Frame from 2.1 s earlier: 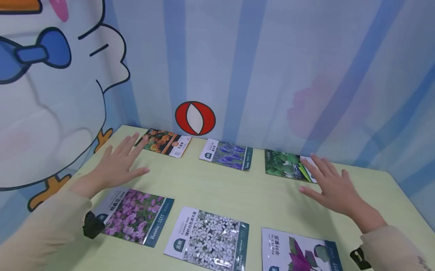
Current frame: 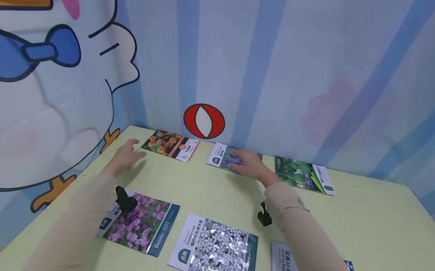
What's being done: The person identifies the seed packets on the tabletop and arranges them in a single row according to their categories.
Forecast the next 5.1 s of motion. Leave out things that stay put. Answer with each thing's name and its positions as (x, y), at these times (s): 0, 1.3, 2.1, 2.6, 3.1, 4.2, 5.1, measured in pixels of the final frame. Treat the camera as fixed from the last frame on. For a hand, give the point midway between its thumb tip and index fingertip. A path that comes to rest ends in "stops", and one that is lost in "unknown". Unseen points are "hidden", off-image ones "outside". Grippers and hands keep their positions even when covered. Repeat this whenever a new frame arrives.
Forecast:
orange marigold seed packet: (171, 145) (171, 145) (171, 151) (176, 151) (181, 142) (168, 154) (156, 169)
left hand: (148, 146) (153, 140) (153, 142) (156, 140) unknown
right hand: (227, 157) (196, 152) (191, 155) (187, 155) (188, 151) (184, 162) (173, 177)

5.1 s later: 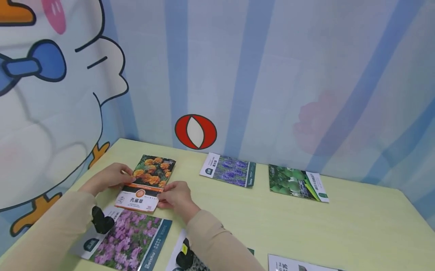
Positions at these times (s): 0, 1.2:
left hand: (141, 176) (165, 158)
right hand: (165, 189) (209, 171)

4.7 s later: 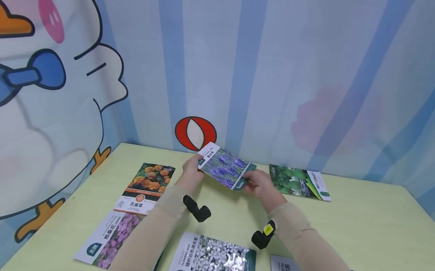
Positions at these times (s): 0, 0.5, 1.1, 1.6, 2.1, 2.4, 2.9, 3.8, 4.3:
purple lavender seed packet: (225, 166) (218, 164) (214, 179) (205, 189) (192, 193) (186, 193) (184, 193) stops
left hand: (204, 153) (214, 161) (211, 169) (196, 176) (182, 177) (178, 178) (175, 180) (190, 173) (210, 173)
right hand: (240, 170) (231, 172) (228, 175) (220, 181) (211, 185) (207, 185) (205, 186) (216, 182) (242, 180)

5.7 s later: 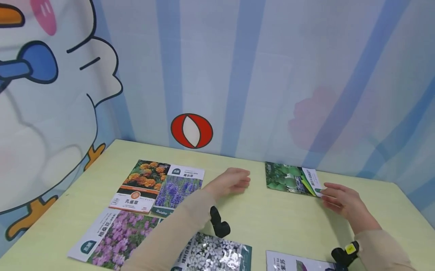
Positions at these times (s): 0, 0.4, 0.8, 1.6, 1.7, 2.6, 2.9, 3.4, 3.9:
green gourd seed packet: (294, 179) (294, 179) (294, 179) (294, 183) (294, 182) (274, 171) (263, 170) (259, 178) (246, 191)
left hand: (246, 171) (252, 165) (255, 162) (262, 175) (261, 174) (246, 158) (249, 164) (249, 169) (237, 174)
right hand: (312, 183) (321, 179) (318, 179) (311, 181) (311, 181) (289, 178) (275, 182) (271, 181) (259, 183)

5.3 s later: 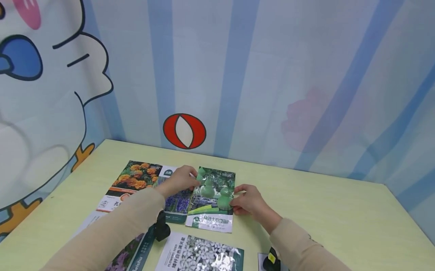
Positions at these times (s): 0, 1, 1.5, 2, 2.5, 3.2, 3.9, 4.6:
pink flower seed packet: (128, 254) (128, 254) (128, 254) (128, 254) (128, 254) (128, 254) (128, 254) (110, 252)
left hand: (201, 178) (202, 180) (191, 174) (156, 174) (114, 188) (91, 209) (95, 215) (98, 220)
right hand: (230, 193) (231, 194) (229, 192) (219, 195) (203, 203) (180, 215) (161, 225) (153, 231)

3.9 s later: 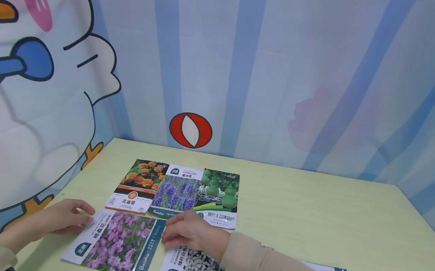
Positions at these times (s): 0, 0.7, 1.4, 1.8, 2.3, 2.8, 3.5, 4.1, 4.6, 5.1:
pink flower seed packet: (116, 241) (120, 248) (148, 230) (175, 223) (210, 192) (241, 190) (257, 196) (264, 197) (265, 199) (264, 203)
left hand: (103, 212) (107, 217) (147, 191) (173, 184) (190, 173) (222, 182) (236, 190) (243, 188) (245, 189) (241, 186)
right hand: (167, 223) (160, 229) (174, 217) (191, 203) (217, 182) (246, 183) (260, 192) (266, 194) (270, 198) (273, 198)

